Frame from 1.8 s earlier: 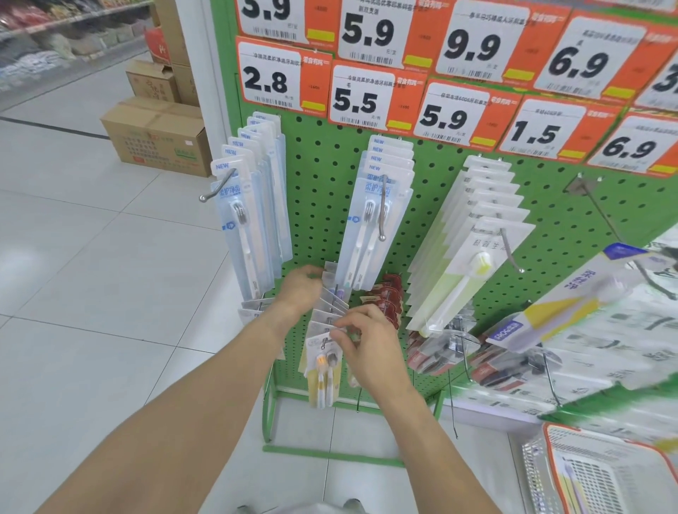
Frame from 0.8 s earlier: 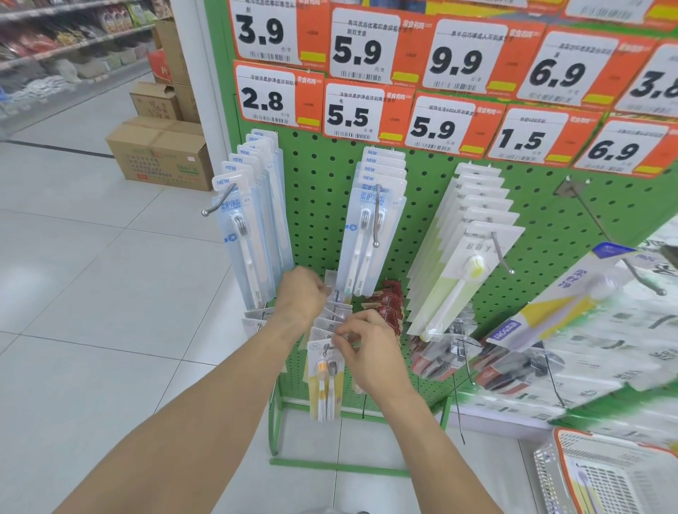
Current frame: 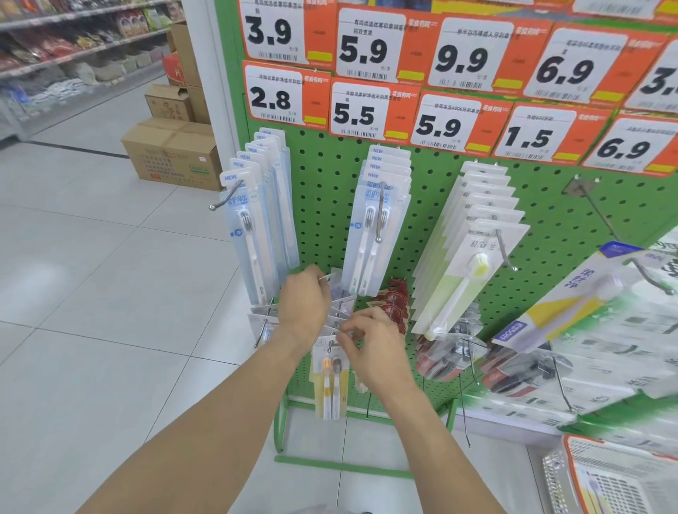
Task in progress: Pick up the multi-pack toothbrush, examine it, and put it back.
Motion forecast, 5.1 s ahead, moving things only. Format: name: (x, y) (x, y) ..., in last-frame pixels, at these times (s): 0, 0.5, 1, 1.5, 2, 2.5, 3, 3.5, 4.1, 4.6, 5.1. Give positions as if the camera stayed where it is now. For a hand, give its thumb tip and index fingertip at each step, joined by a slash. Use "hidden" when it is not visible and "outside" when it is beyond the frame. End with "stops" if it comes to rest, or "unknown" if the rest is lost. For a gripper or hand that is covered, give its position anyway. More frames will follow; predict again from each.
yellow-white twin toothbrush pack (blue and purple brushes): (327, 288) (315, 296) (286, 324) (315, 409) (351, 441) (347, 423) (349, 426) (332, 412) (296, 413) (325, 405) (357, 403)
left hand: (316, 279)/(321, 284) (305, 268)/(308, 276) (257, 275)/(262, 275) (272, 314)/(279, 313) (323, 377)/(330, 369) (325, 379)/(331, 374) (321, 383)/(330, 371) (319, 385)/(328, 376) (287, 426)/(295, 403) (317, 420)/(322, 396) (369, 422)/(337, 375)
right hand: (341, 333)/(340, 332) (336, 334)/(340, 330) (337, 334)/(340, 327) (356, 327)/(350, 325) (353, 376)/(348, 365) (344, 414)/(338, 401) (346, 437)/(339, 434) (328, 451)/(323, 443) (277, 479)/(298, 467) (320, 490)/(331, 464) (369, 496)/(383, 473)

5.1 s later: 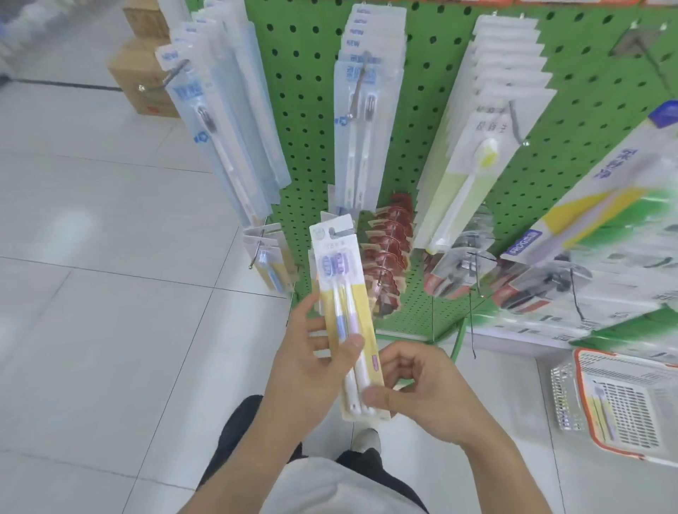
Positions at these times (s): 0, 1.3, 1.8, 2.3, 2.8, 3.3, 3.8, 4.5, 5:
yellow-white twin toothbrush pack (blue and purple brushes): (347, 316) (342, 336) (341, 323) (340, 315) (348, 310) (331, 323) (333, 308) (316, 335) (321, 321)
left hand: (359, 333)/(327, 290) (338, 323)/(349, 311) (336, 310)/(348, 296) (338, 331)/(339, 304) (347, 319)/(348, 300) (337, 305)/(332, 292) (342, 298)/(324, 261) (300, 270)/(317, 276) (309, 263)/(314, 268)
right hand: (360, 397)/(374, 378) (350, 287)/(367, 287) (351, 271)/(366, 272) (347, 283)/(365, 261) (356, 281)/(372, 258) (333, 306)/(344, 278) (323, 317)/(334, 299) (325, 293)/(336, 274) (331, 287)/(334, 254)

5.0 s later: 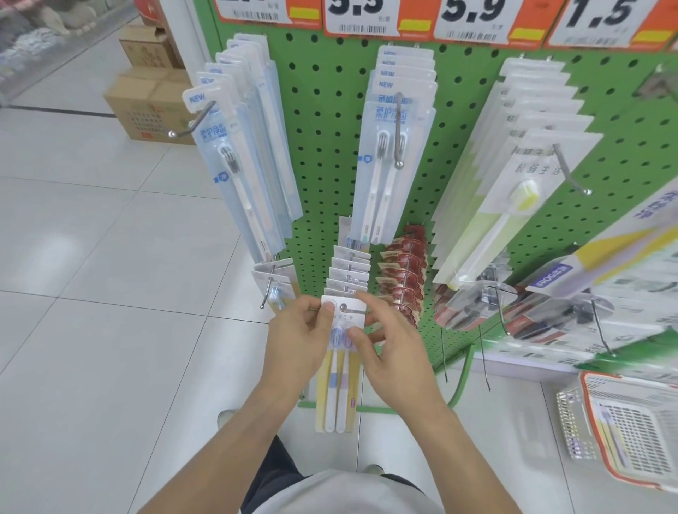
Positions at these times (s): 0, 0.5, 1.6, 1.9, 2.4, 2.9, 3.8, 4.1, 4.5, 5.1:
yellow-white twin toothbrush pack (blue and purple brushes): (339, 364) (336, 339) (343, 331) stops
yellow-white twin toothbrush pack (blue and purple brushes): (349, 232) (349, 232) (349, 234) (349, 234) (350, 235) (343, 236) (303, 261) (294, 292) (339, 372) (366, 409)
left hand: (326, 301)/(331, 306) (328, 296)/(332, 306) (338, 226)/(340, 221) (340, 224)/(339, 220) (332, 229)/(344, 224) (321, 231)/(336, 226) (272, 225)/(271, 219) (260, 222)/(259, 215) (310, 268)/(314, 265) (343, 332)/(340, 276)
right hand: (351, 328)/(354, 293) (362, 296)/(357, 293) (361, 294)/(358, 294) (361, 293)/(357, 295) (360, 293)/(357, 294) (359, 293)/(355, 294) (357, 290)/(358, 287) (354, 293)/(359, 282) (372, 317)/(367, 311) (378, 367)/(375, 357)

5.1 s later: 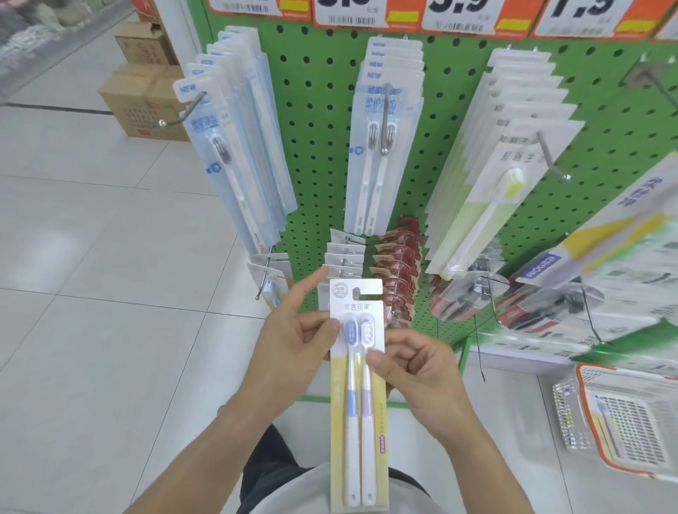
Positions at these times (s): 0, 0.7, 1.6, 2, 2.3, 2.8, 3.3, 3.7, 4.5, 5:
yellow-white twin toothbrush pack (blue and purple brushes): (358, 394) (351, 375) (332, 348) (335, 341) (323, 312) (352, 350) (349, 371) (347, 381) (351, 389) (341, 363)
left hand: (336, 320)/(333, 265) (333, 342)/(344, 330) (311, 337)/(315, 316) (319, 330)/(304, 298) (349, 336)/(314, 289) (334, 345)/(339, 323) (324, 314)/(328, 299) (343, 329)/(331, 304) (353, 370)/(333, 316) (347, 358)/(320, 308)
right hand: (370, 353)/(368, 344) (360, 371)/(361, 348) (358, 395)/(348, 391) (361, 389)/(347, 388) (352, 379)/(336, 364) (366, 357)/(377, 311) (363, 372)/(362, 335) (362, 376)/(356, 340) (359, 369)/(360, 345) (353, 403)/(352, 364)

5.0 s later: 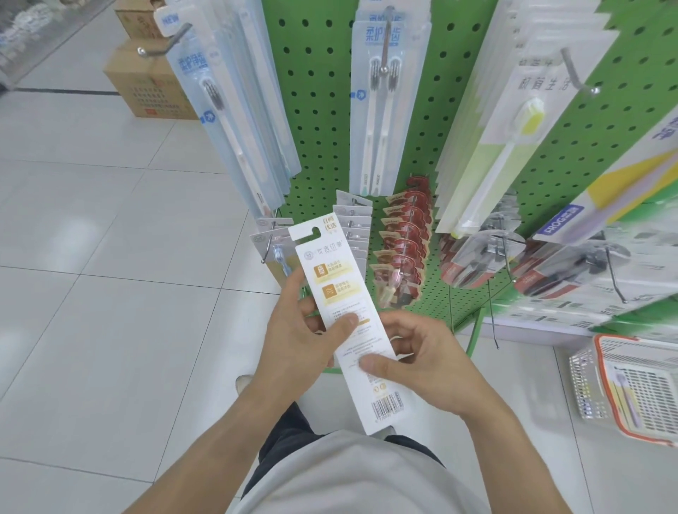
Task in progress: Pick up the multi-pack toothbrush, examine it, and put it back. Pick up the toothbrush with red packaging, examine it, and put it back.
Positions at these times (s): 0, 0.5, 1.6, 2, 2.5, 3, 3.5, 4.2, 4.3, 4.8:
yellow-white twin toothbrush pack (blue and purple brushes): (347, 322) (325, 294) (344, 334) (343, 334) (341, 281) (350, 274) (351, 261) stops
toothbrush in red and yellow packaging: (396, 287) (396, 287) (396, 287) (396, 287) (396, 287) (396, 287) (396, 287) (393, 275) (396, 274) (397, 316)
left hand: (354, 318)/(325, 267) (356, 306)/(332, 291) (333, 326)/(336, 315) (330, 326)/(332, 311) (350, 268)/(347, 244) (353, 251)/(349, 241) (357, 252)/(357, 228) (398, 321)/(400, 311) (390, 324)/(390, 313) (393, 325)/(377, 296)
right hand: (360, 360)/(358, 323) (370, 358)/(352, 331) (348, 322)/(354, 320) (346, 320)/(350, 324) (350, 287)/(357, 308) (373, 256)/(372, 265) (405, 257)/(402, 260) (404, 271)/(411, 267) (404, 272)/(407, 271) (416, 288)/(416, 283)

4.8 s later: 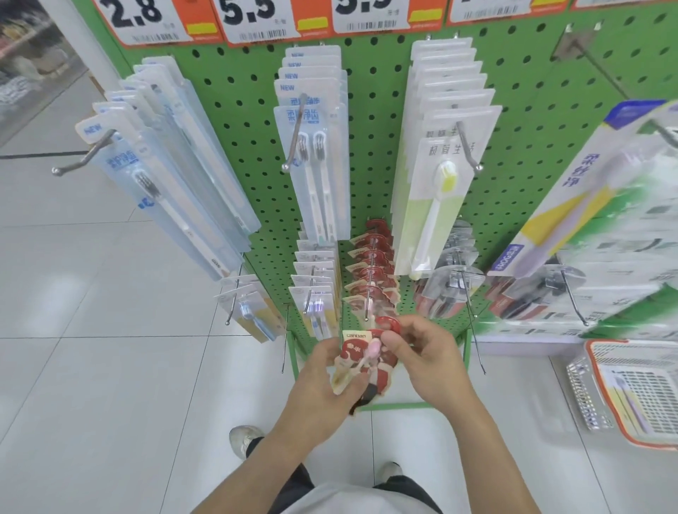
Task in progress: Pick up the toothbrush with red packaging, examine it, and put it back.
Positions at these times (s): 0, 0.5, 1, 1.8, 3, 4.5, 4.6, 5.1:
toothbrush in red and yellow packaging: (364, 366) (373, 407) (377, 410) (392, 385) (369, 391) (375, 414) (375, 414) (373, 389)
left hand: (364, 372)/(347, 343) (360, 381)/(364, 376) (361, 388)/(363, 385) (357, 402)/(365, 405) (357, 379)/(365, 367) (366, 389)/(362, 379) (367, 391)/(362, 380) (361, 375)/(351, 367)
right hand: (382, 333)/(379, 330) (391, 348)/(380, 364) (393, 368)/(397, 355) (418, 359)/(428, 344) (383, 372)/(402, 352) (387, 387)/(404, 344) (384, 391)/(401, 354) (381, 393)/(396, 345)

